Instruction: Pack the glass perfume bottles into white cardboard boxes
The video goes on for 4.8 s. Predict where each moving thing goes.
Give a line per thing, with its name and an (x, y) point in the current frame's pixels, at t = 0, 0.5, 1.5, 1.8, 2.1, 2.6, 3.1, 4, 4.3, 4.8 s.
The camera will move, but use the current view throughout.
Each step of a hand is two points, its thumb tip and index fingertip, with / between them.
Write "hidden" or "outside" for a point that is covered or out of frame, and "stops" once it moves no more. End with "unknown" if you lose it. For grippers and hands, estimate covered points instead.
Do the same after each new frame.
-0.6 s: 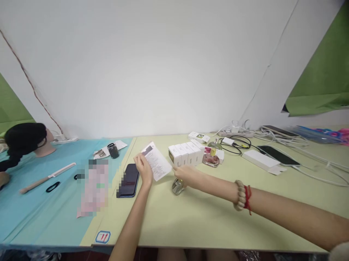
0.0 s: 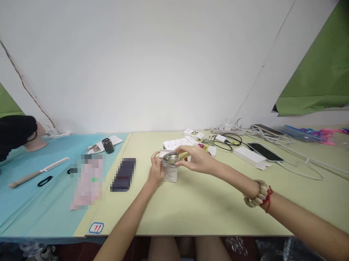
left hand: (164, 164)/(165, 161) (167, 168)/(169, 166) (170, 169)/(168, 161) (169, 169)/(169, 165) (169, 167)/(162, 161) (168, 165)/(168, 163) (169, 167)/(171, 164) (174, 171)/(170, 163) (179, 176)/(168, 155) (166, 173)/(166, 165)
right hand: (177, 164)/(175, 155) (176, 161)/(175, 150) (176, 164)/(174, 163) (181, 160)/(177, 153) (180, 162)/(177, 161) (183, 164)/(179, 161) (177, 157)/(172, 158) (179, 166)/(172, 163) (180, 171)/(172, 166) (197, 141)/(195, 133)

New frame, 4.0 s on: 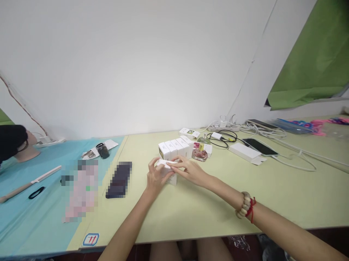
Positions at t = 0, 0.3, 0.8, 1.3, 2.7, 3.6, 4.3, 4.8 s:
white printed perfume box: (168, 173) (169, 171) (164, 174) (157, 160) (154, 165) stops
left hand: (170, 173)/(165, 165) (175, 178)/(162, 157) (161, 176)/(161, 167) (152, 154)/(154, 148) (150, 164)/(149, 157) (147, 162)/(148, 161) (151, 166)/(147, 158) (149, 165)/(146, 157)
right hand: (174, 168)/(166, 166) (175, 173)/(167, 169) (191, 140)/(190, 133) (186, 155)/(180, 139) (157, 162)/(151, 161) (155, 159)/(155, 162) (152, 160)/(150, 160) (152, 159)/(150, 159)

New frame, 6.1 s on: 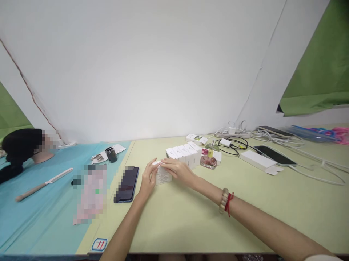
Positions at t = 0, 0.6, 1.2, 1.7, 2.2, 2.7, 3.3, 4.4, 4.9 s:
white printed perfume box: (162, 173) (164, 173) (166, 172) (166, 172) (167, 173) (166, 173) (164, 173) (164, 165) (148, 158)
row of white perfume boxes: (184, 154) (184, 154) (184, 154) (184, 154) (184, 154) (184, 154) (184, 154) (183, 159) (169, 155)
left hand: (157, 170)/(161, 165) (159, 171)/(162, 165) (162, 175)/(161, 168) (163, 174)/(165, 172) (163, 172)/(165, 168) (162, 172)/(164, 170) (172, 179)/(160, 161) (175, 168)/(161, 152) (155, 160)/(150, 146)
right hand: (166, 169)/(160, 165) (168, 169)/(162, 165) (169, 158)/(164, 155) (173, 161)/(167, 162) (170, 163)/(166, 159) (168, 167)/(164, 167) (173, 164)/(167, 163) (198, 164)/(186, 146) (177, 161)/(173, 144)

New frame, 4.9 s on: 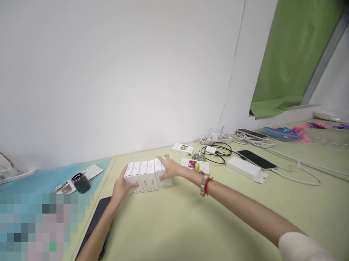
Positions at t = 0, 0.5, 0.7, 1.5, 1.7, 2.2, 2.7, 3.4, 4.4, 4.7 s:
white printed perfume box: (130, 179) (124, 173) (123, 175) stops
pink perfume bottle with gold cap: (197, 168) (197, 168) (197, 168) (186, 179) (177, 179) (182, 179) (175, 178) (187, 175) (169, 189) (168, 189)
white perfume box with pink picture: (195, 166) (195, 166) (195, 166) (195, 166) (202, 157) (170, 188) (162, 193) (169, 200) (172, 194) (172, 194)
row of white perfume boxes: (153, 175) (144, 172) stops
left hand: (136, 183)/(130, 166) (138, 175)/(132, 165) (183, 206)/(188, 197) (195, 186)/(182, 174) (188, 183)/(171, 174) (167, 189)/(157, 176) (156, 187)/(147, 178) (172, 195)/(156, 184) (174, 202)/(163, 191) (173, 200)/(164, 188)
right hand: (161, 181)/(157, 160) (166, 166)/(168, 148) (210, 158)/(207, 155) (204, 169)/(203, 164) (219, 161)/(201, 162) (191, 177)/(189, 178) (172, 183)/(175, 165) (190, 175)/(204, 159) (174, 193)/(171, 181) (172, 192)/(169, 183)

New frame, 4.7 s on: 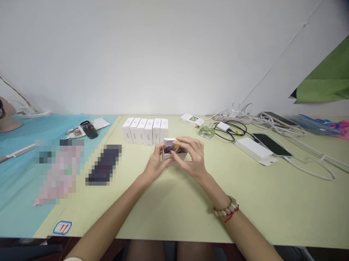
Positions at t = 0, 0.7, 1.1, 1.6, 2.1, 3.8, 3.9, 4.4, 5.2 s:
white perfume box with pink picture: (174, 154) (174, 154) (176, 154) (177, 155) (177, 156) (194, 131) (186, 133) (184, 128) (185, 127)
white perfume box with green picture: (193, 120) (193, 120) (193, 120) (193, 120) (193, 120) (193, 120) (193, 120) (193, 120) (182, 128)
left hand: (173, 159)/(167, 148) (172, 157)/(169, 143) (170, 155)/(174, 147) (167, 156)/(174, 152) (173, 155)/(173, 150) (181, 129)/(182, 119) (180, 124)/(180, 118) (176, 122)/(176, 118) (178, 122)/(179, 117)
right hand: (175, 152)/(174, 143) (183, 147)/(182, 139) (182, 148)/(178, 147) (186, 146)/(186, 146) (180, 151)/(173, 146) unknown

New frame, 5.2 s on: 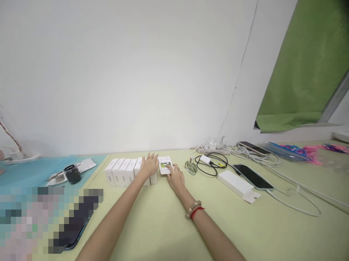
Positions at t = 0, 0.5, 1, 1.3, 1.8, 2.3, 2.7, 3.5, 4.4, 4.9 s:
white perfume box with green picture: (165, 165) (169, 187) (169, 193) (165, 194) (164, 189) (159, 190) (154, 191) (143, 193) hidden hidden
plain white cardboard box: (236, 184) (236, 184) (236, 184) (236, 184) (220, 180) (218, 165) (154, 188) (155, 198) (156, 200) (156, 203)
left hand: (158, 160)/(160, 154) (172, 215)/(169, 192) (165, 208)/(164, 188) (162, 209)/(168, 197) (160, 207)/(154, 183) (160, 200)/(155, 182) (150, 188)/(157, 188) (150, 193)/(160, 186) (142, 189)/(146, 180) (147, 191)/(146, 184)
right hand: (170, 172)/(167, 166) (179, 188)/(180, 200) (180, 182)/(181, 194) (214, 176)/(214, 179) (215, 183)/(226, 178) (208, 173)/(226, 166) (160, 206)/(163, 185) (153, 213)/(158, 182) (167, 191)/(163, 182) (165, 193)/(161, 184)

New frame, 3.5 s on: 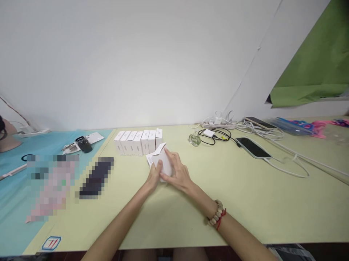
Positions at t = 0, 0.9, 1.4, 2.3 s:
white perfume box with green picture: (151, 159) hidden hidden (157, 154)
left hand: (159, 157)/(166, 153) (151, 154)/(154, 148) (155, 155)/(154, 150) (159, 156)/(166, 156)
right hand: (162, 173)/(166, 150) (174, 157)/(169, 150) (172, 158)/(167, 151) (166, 173)/(166, 158)

